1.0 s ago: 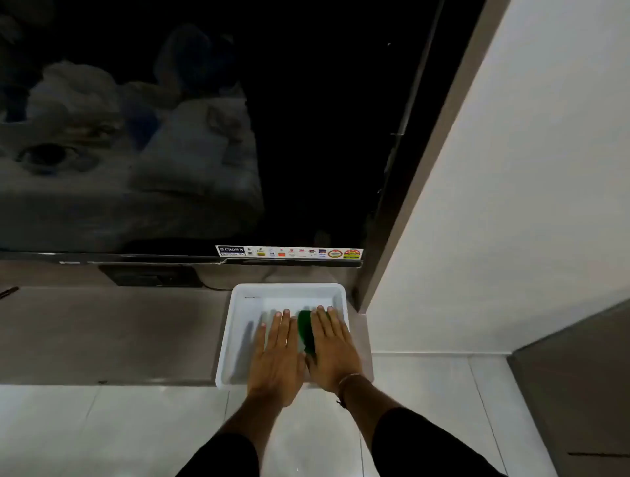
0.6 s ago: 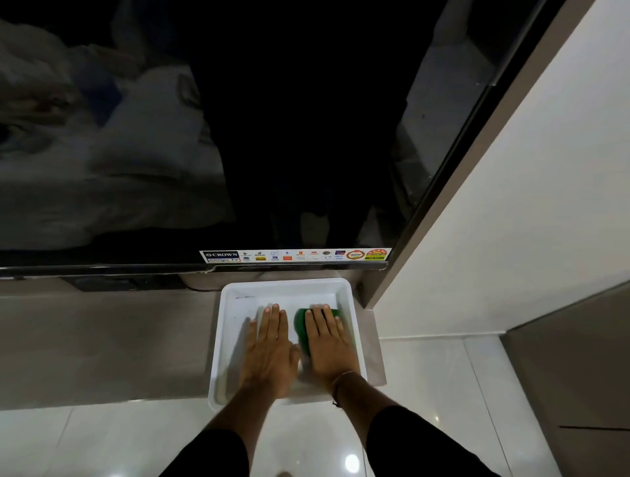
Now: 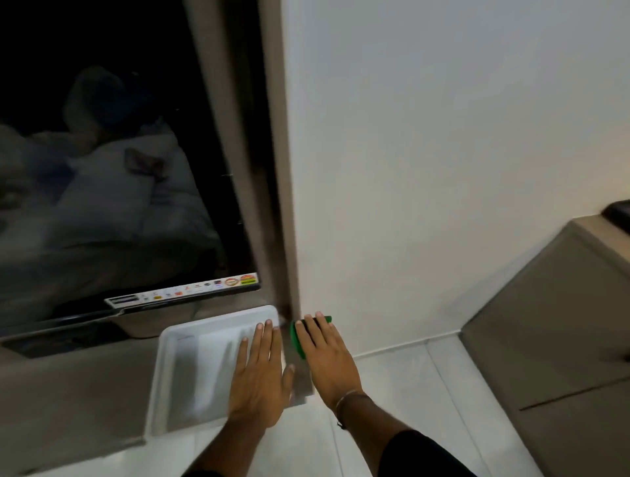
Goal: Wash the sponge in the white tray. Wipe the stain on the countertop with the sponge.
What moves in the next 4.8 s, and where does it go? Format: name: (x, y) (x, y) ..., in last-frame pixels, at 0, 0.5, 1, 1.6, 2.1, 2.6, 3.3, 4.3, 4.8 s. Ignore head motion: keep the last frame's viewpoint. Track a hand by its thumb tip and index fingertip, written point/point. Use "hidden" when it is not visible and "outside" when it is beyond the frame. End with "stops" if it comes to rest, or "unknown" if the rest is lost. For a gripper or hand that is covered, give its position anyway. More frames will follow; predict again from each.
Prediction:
green sponge: (305, 332) (623, 382) outside outside outside outside outside outside outside
left hand: (293, 359)/(275, 336) (602, 394)/(556, 354) outside outside outside stops
right hand: (311, 362)/(301, 325) outside/(628, 368) outside outside outside outside outside outside outside

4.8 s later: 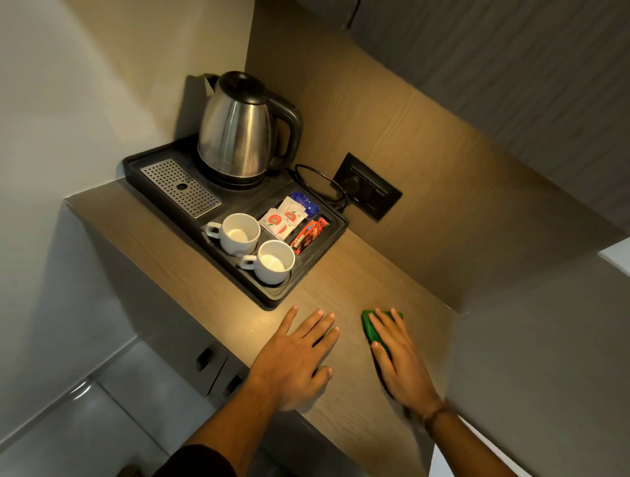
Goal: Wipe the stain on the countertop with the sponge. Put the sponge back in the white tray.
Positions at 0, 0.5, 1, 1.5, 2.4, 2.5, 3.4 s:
green sponge: (377, 327) (348, 293) (389, 290) (369, 353) (285, 465) outside hidden
left hand: (333, 364)/(337, 324) (333, 364)/(337, 325) (333, 365)/(337, 327) (331, 366)/(335, 326) outside/(143, 437) outside unknown
right hand: (375, 342)/(371, 314) (353, 313)/(349, 288) (384, 298)/(385, 278) (367, 371)/(371, 341) outside/(270, 441) outside unknown

